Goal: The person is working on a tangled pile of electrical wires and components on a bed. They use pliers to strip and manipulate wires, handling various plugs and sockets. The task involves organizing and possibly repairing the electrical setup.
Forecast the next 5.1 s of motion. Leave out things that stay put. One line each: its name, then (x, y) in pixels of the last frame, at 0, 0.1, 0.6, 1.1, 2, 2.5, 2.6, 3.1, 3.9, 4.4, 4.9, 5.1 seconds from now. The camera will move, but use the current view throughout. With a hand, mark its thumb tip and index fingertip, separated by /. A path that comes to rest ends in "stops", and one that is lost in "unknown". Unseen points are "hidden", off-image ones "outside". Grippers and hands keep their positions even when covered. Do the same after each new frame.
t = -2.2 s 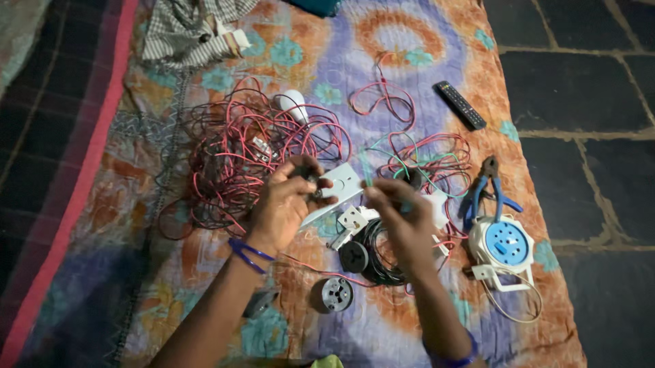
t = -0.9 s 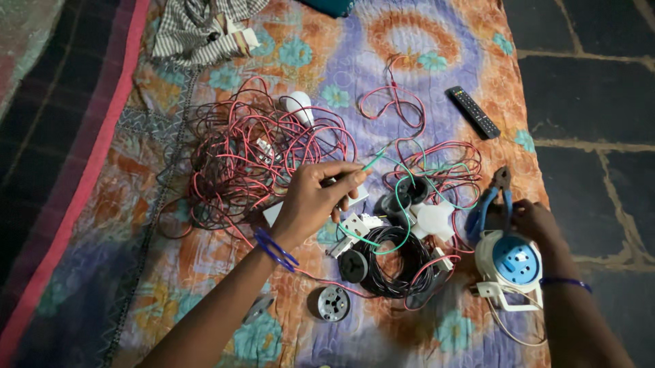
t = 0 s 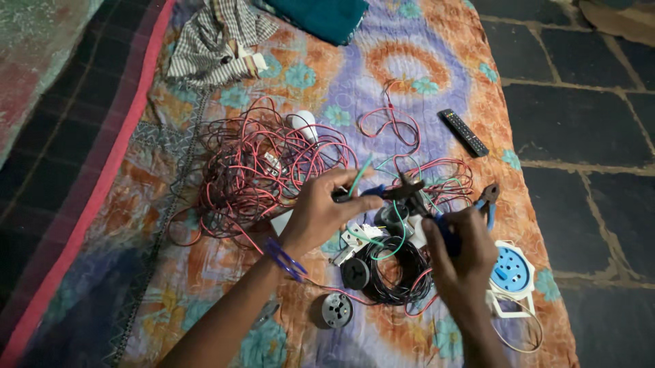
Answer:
blue-handled wire stripper: (411, 196) (404, 200) (397, 212) (413, 233) (407, 230) (406, 198) (404, 190) (397, 192) (395, 204) (400, 207) (407, 206) (409, 206)
green wire: (357, 181) (358, 184) (357, 182) (372, 191) (383, 213) (386, 186) (384, 181) (383, 177) (386, 184) (388, 187) (391, 192) (392, 193)
left hand: (378, 204)/(370, 176) (374, 207)/(368, 188) (371, 205)/(377, 196) (362, 201)/(363, 199) (375, 220)/(377, 206) (383, 186)/(383, 194) (382, 178)/(378, 187) (381, 177)/(373, 176) (381, 184)/(372, 182) (386, 189)/(379, 184) (392, 194)/(385, 191) (389, 195)/(383, 197)
right hand: (432, 225)/(446, 229) (414, 230)/(426, 227) (368, 270)/(381, 179) (398, 266)/(410, 206) (399, 263)/(412, 209) (402, 222)/(422, 176) (398, 216)/(419, 171) (389, 220)/(410, 176) (389, 229)/(408, 191) (392, 232)/(416, 189) (397, 233)/(428, 182) (399, 235)/(428, 181)

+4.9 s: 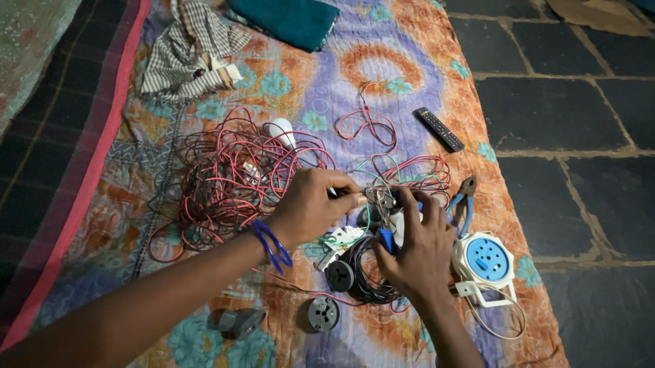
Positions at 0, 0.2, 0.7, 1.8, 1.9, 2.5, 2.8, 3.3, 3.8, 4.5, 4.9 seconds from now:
blue-handled wire stripper: (383, 211) (384, 211) (385, 214) (383, 219) (383, 219) (383, 220) (378, 224) (391, 227) (395, 221) stops
green wire: (364, 198) (365, 199) (368, 203) (369, 210) (369, 210) (365, 212) (364, 212) (366, 202) (362, 205) stops
left hand: (364, 200)/(358, 198) (362, 202)/(357, 203) (369, 205)/(358, 212) (368, 208)/(364, 207) (369, 209)/(364, 209) (364, 212)/(351, 206) (361, 208)/(352, 204) (362, 204)/(353, 197) (352, 205)/(349, 202) (360, 211)/(347, 216) (360, 212)/(351, 214)
right hand: (374, 238)/(400, 186) (376, 239)/(400, 185) (380, 245)/(395, 206) (376, 249)/(394, 208) (376, 249)/(392, 211) (371, 251)/(398, 200) (370, 257)/(387, 215) (379, 253)/(409, 200) (393, 246)/(416, 189) (395, 251)/(415, 195) (406, 244)/(419, 198)

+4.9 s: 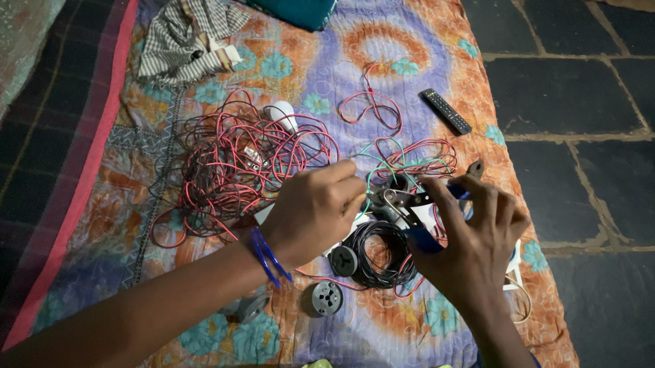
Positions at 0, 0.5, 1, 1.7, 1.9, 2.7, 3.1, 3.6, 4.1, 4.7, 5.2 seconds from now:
blue-handled wire stripper: (405, 208) (407, 207) (405, 212) (404, 218) (405, 219) (383, 257) (379, 261) (379, 261) (379, 261) (379, 261) (386, 255)
green wire: (367, 196) (368, 197) (370, 199) (376, 200) (374, 197) (359, 182) (359, 192) (363, 190) (366, 192) (370, 192) (353, 172)
left hand: (364, 198)/(355, 201) (365, 199)/(356, 196) (364, 200)/(358, 198) (365, 206)/(367, 202) (365, 202)/(365, 194) (347, 186)/(351, 180) (353, 197)/(358, 193) (361, 193)/(362, 186) (364, 196)/(366, 192) (360, 197)/(366, 193) (345, 179)/(347, 180)
right hand: (411, 232)/(425, 184) (419, 232)/(427, 182) (405, 247)/(420, 188) (427, 251)/(412, 233) (416, 250)/(413, 216) (371, 232)/(388, 199) (366, 201)/(367, 186) (378, 198)/(373, 192) (376, 195)/(374, 184) (382, 189)/(380, 188) (372, 294)/(390, 225)

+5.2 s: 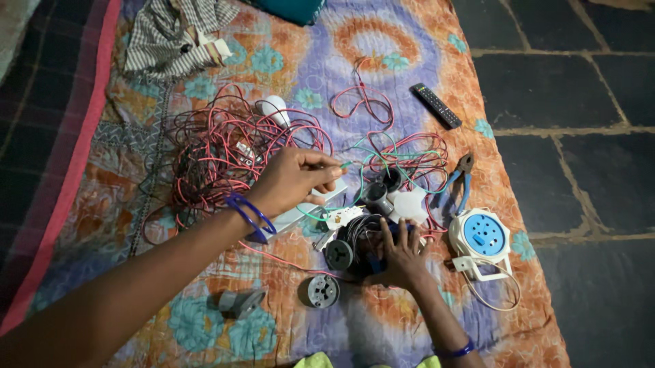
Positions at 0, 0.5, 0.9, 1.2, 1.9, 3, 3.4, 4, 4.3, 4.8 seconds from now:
blue-handled wire stripper: (380, 248) (398, 208) (382, 207) (384, 207) (385, 206) (388, 213) (386, 213) (404, 213) (404, 214) (422, 220)
green wire: (347, 166) (352, 166) (364, 176) (367, 180) (366, 184) (369, 191) stops
left hand: (338, 173)/(341, 173) (345, 174)/(348, 172) (356, 187)/(361, 175) (359, 188)/(364, 179) (361, 192)/(366, 181) (363, 194)/(363, 184) (362, 197)/(360, 190) (363, 191)/(364, 186) (367, 193)/(369, 190) (365, 194)/(365, 192)
right hand: (366, 287)/(383, 219) (383, 242)/(396, 192) (371, 243)/(377, 187) (374, 242)/(382, 185) (379, 237)/(393, 191) (380, 242)/(392, 186) (381, 244)/(391, 199) (391, 236)/(409, 184) (396, 238)/(411, 184) (422, 258)/(417, 197)

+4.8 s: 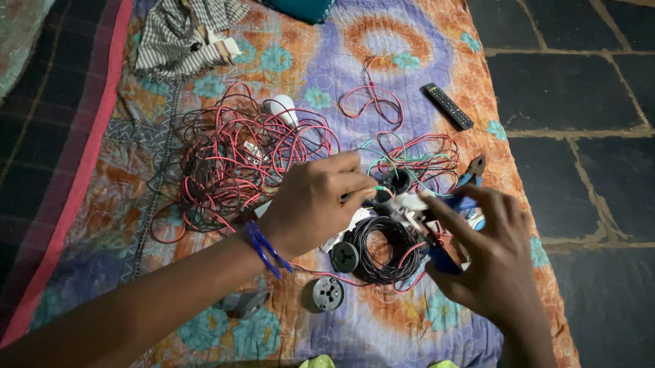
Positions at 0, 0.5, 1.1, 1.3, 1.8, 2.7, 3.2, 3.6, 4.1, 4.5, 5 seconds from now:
blue-handled wire stripper: (430, 222) (420, 209) (427, 212) (428, 211) (431, 214) (434, 216) (434, 218) (436, 219) (438, 218) (426, 227) (443, 226)
green wire: (379, 188) (383, 194) (385, 198) (385, 198) (388, 202) (389, 204) (388, 203) (388, 203) (390, 204) (399, 207) (397, 206)
left hand: (372, 194)/(371, 192) (374, 200)/(375, 196) (375, 202)/(378, 198) (375, 201)/(379, 197) (376, 204)/(381, 201) (377, 209)/(383, 201) (375, 208)/(381, 200) (374, 208)/(384, 200) (372, 211)/(385, 204) stops
right hand: (429, 260)/(425, 198) (422, 242)/(424, 187) (435, 233)/(430, 192) (440, 229)/(430, 192) (437, 239)/(429, 192) (440, 230)/(437, 198) (436, 239)/(432, 195) (438, 245)/(431, 195) (438, 230)/(438, 197) (436, 257)/(418, 228) (438, 256)/(441, 196)

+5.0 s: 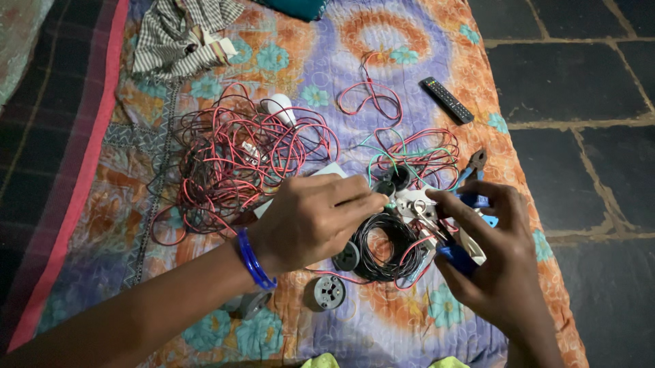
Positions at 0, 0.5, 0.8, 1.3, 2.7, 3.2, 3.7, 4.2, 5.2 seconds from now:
blue-handled wire stripper: (438, 224) (435, 222) (431, 217) (425, 223) (431, 207) (435, 206) (433, 205) (440, 209) (376, 256)
green wire: (390, 204) (389, 202) (384, 202) (395, 199) (381, 210) (384, 208) (379, 205) (385, 198) (364, 174)
left hand: (366, 212)/(380, 203) (363, 210)/(380, 203) (362, 210)/(377, 199) (375, 209)/(386, 196) (359, 210)/(376, 203) (368, 208)/(377, 201) (365, 205)/(375, 198) (368, 200)/(381, 192) (355, 174)/(364, 164)
right hand: (435, 254)/(435, 194) (440, 248)/(437, 200) (444, 232)/(440, 200) (421, 255)/(414, 232) (446, 226)/(428, 188) (454, 223)/(432, 188) (454, 216)/(433, 188) (439, 220)/(438, 189) (380, 194)/(377, 177)

